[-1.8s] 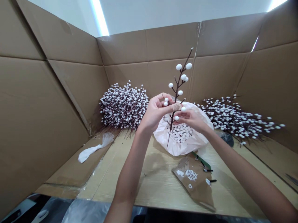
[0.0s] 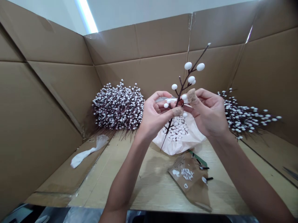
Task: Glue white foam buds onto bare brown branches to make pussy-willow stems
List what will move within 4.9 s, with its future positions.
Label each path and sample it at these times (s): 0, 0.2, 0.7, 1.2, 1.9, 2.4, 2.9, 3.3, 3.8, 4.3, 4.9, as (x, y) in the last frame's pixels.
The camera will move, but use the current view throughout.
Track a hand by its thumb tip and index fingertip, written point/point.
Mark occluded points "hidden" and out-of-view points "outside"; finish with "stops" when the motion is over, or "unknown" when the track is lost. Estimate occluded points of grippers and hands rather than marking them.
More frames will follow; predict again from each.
brown branch with white buds: (179, 99) (177, 100) (176, 100) (175, 99) (174, 100) (165, 98) (161, 96) (151, 105) (149, 107) (150, 111) (156, 113)
white foam bud: (186, 101) (185, 101) (184, 101) (185, 101) (181, 103) (172, 91) (164, 83) hidden hidden hidden hidden
left hand: (188, 111)/(172, 99) (185, 111)/(171, 100) (184, 110)/(169, 99) (185, 109)/(165, 98) (184, 108)/(160, 99) (171, 101)/(156, 94) (154, 94)/(154, 90) (145, 90)/(141, 83) (147, 91)/(141, 83) (149, 91)/(143, 82) (160, 98)/(155, 87)
right hand: (188, 95)/(189, 101) (187, 95)/(188, 101) (186, 96)/(184, 100) (188, 97)/(185, 102) (183, 100)/(184, 103) (190, 103)/(173, 100) (166, 141)/(166, 140) (162, 140)/(165, 144) (159, 142)/(162, 146) (169, 123)/(170, 125) (165, 127)/(168, 124)

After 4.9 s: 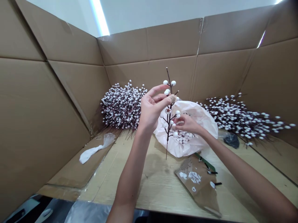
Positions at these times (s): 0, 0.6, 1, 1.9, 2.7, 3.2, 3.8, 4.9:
brown branch with white buds: (169, 113) (180, 116) (187, 117) (185, 118) (184, 120) (178, 125) (174, 120) (169, 125)
white foam bud: hidden (204, 98) (206, 98) (200, 101) (196, 102) hidden hidden hidden
left hand: (175, 99)/(169, 88) (191, 106)/(179, 91) (199, 108)/(185, 93) (198, 107)/(178, 95) (195, 109)/(178, 97) (182, 98)/(172, 92) (175, 97)/(162, 89) (184, 101)/(170, 92)
right hand: (173, 128)/(175, 125) (209, 98)/(200, 96) (212, 95)/(206, 98) (204, 100)/(201, 100) (198, 101)/(196, 101) (185, 112)/(184, 108) (181, 114)/(179, 116) (190, 108)/(184, 106)

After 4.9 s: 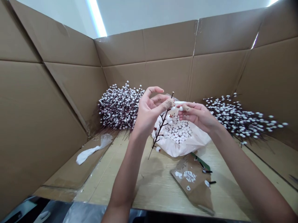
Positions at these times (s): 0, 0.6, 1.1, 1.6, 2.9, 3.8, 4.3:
brown branch with white buds: (161, 126) (173, 128) (173, 129) (169, 130) (167, 132) (166, 126) (145, 129)
white foam bud: (181, 108) (200, 98) (196, 101) (191, 103) (187, 104) (179, 95) (134, 87)
left hand: (175, 103)/(163, 94) (191, 110)/(178, 101) (193, 112)/(175, 102) (188, 111)/(167, 101) (185, 112)/(168, 100) (178, 103)/(156, 99) (138, 94)/(130, 97)
right hand: (184, 109)/(178, 107) (206, 98)/(201, 98) (201, 101)/(197, 100) (194, 103)/(191, 101) (189, 105)/(187, 105) (202, 99)/(186, 96) (147, 161)/(154, 164)

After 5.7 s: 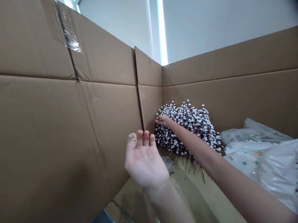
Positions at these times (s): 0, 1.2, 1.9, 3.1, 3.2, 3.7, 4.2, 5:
right hand: (154, 114)/(154, 115) outside outside unknown

